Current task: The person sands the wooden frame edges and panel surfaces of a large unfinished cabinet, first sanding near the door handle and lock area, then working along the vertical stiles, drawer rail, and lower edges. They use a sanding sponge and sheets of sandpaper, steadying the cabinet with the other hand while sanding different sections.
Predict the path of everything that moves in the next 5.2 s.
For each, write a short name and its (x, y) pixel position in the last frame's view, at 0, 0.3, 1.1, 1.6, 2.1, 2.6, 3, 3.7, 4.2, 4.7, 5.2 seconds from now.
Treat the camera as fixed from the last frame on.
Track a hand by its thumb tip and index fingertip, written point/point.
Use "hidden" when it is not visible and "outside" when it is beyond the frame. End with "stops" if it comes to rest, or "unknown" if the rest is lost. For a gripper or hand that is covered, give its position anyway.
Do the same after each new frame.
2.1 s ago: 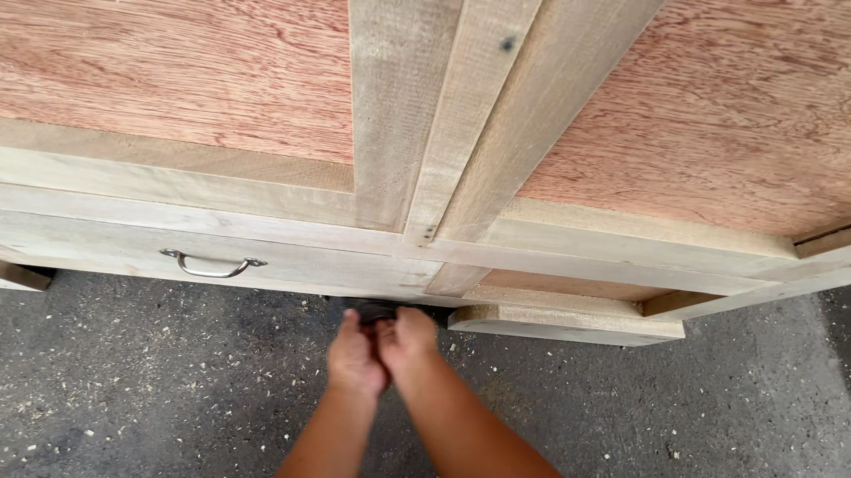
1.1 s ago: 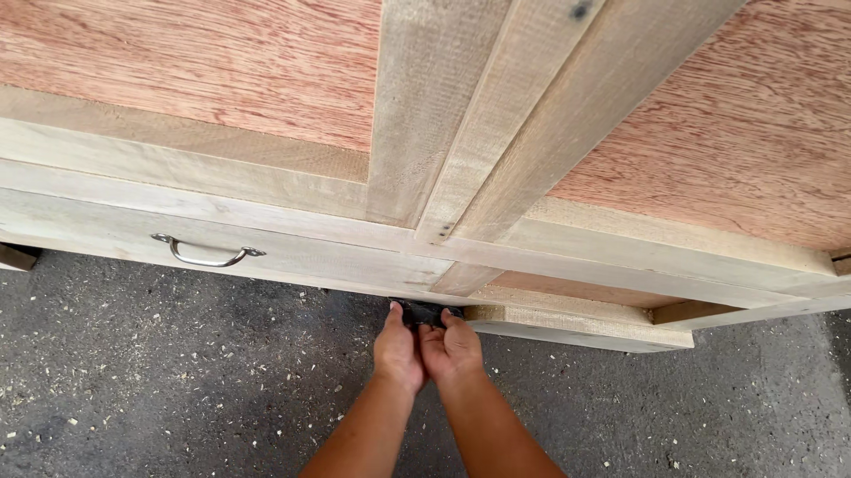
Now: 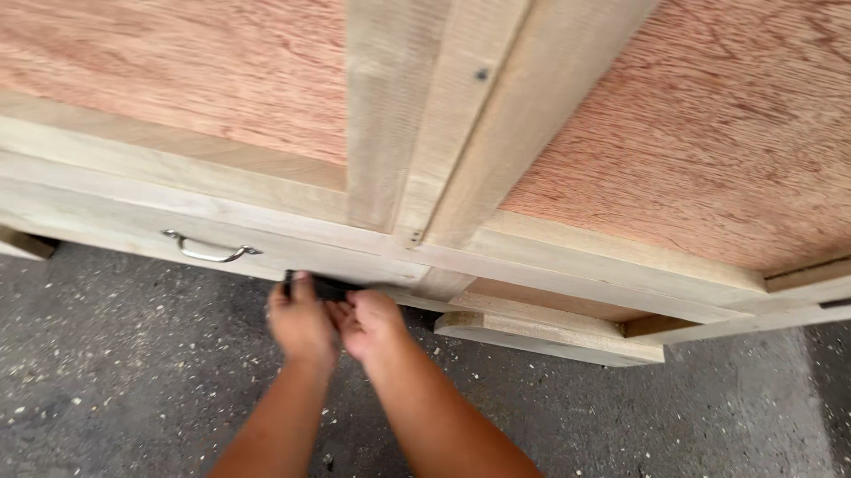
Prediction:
black sanding sponge: (323, 287) (326, 280) (142, 237) (48, 202) (4, 151) outside (92, 200) (90, 228) (83, 228) (89, 233) (122, 242)
left hand: (305, 263)/(313, 265) (270, 259)/(283, 250) (137, 233)/(123, 226) (23, 190)/(36, 194) (4, 151)/(42, 161) (12, 163)/(56, 175) (88, 198)/(125, 209) (64, 217)/(107, 223) (67, 222)/(107, 225) (76, 226)/(117, 231) (113, 237)/(151, 234)
right hand: (344, 275)/(336, 268) (380, 283)/(372, 276) (239, 256)/(198, 217) (241, 258)/(204, 221) (255, 263)/(238, 231) (258, 262)/(245, 236) (256, 259)/(245, 236) (259, 267)/(231, 232) stops

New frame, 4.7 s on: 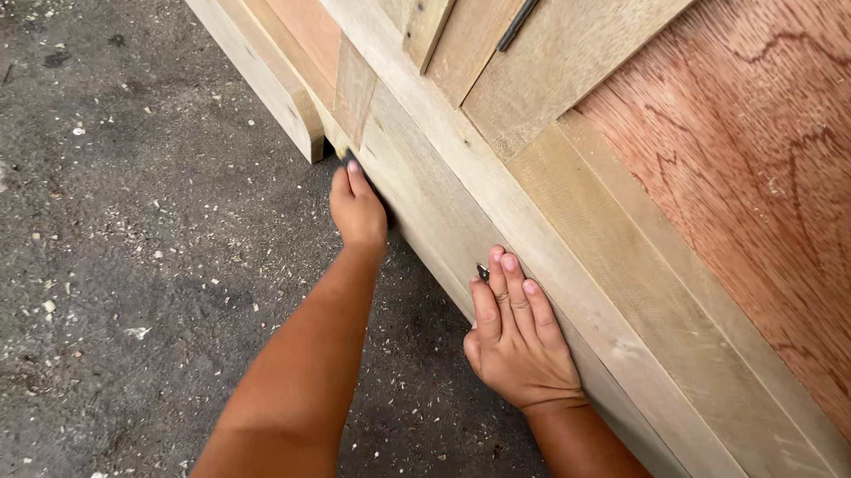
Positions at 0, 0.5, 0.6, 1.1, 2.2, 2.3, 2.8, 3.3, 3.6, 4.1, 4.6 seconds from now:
black sanding sponge: (359, 170) (374, 194) (371, 191) (446, 302) (433, 366) (447, 366) (451, 343) (489, 382) (355, 211) (488, 396) (344, 196)
left hand: (359, 160)/(376, 180) (374, 188)/(395, 200) (368, 181)/(390, 190) (418, 251)/(419, 260) (444, 336)/(439, 341) (453, 337)/(456, 342) (457, 325)/(461, 333) (504, 350)/(506, 344) (366, 206)/(370, 194) (489, 369)/(498, 358) (346, 180)/(356, 160)
right hand: (480, 320)/(484, 274) (481, 319)/(486, 271) (478, 318)/(484, 270) (454, 345)/(492, 286) (454, 351)/(440, 339) (468, 356)/(456, 344) (467, 343)/(457, 330) (507, 364)/(515, 354) (384, 205)/(403, 201) (495, 379)/(502, 371) (373, 183)/(389, 176)

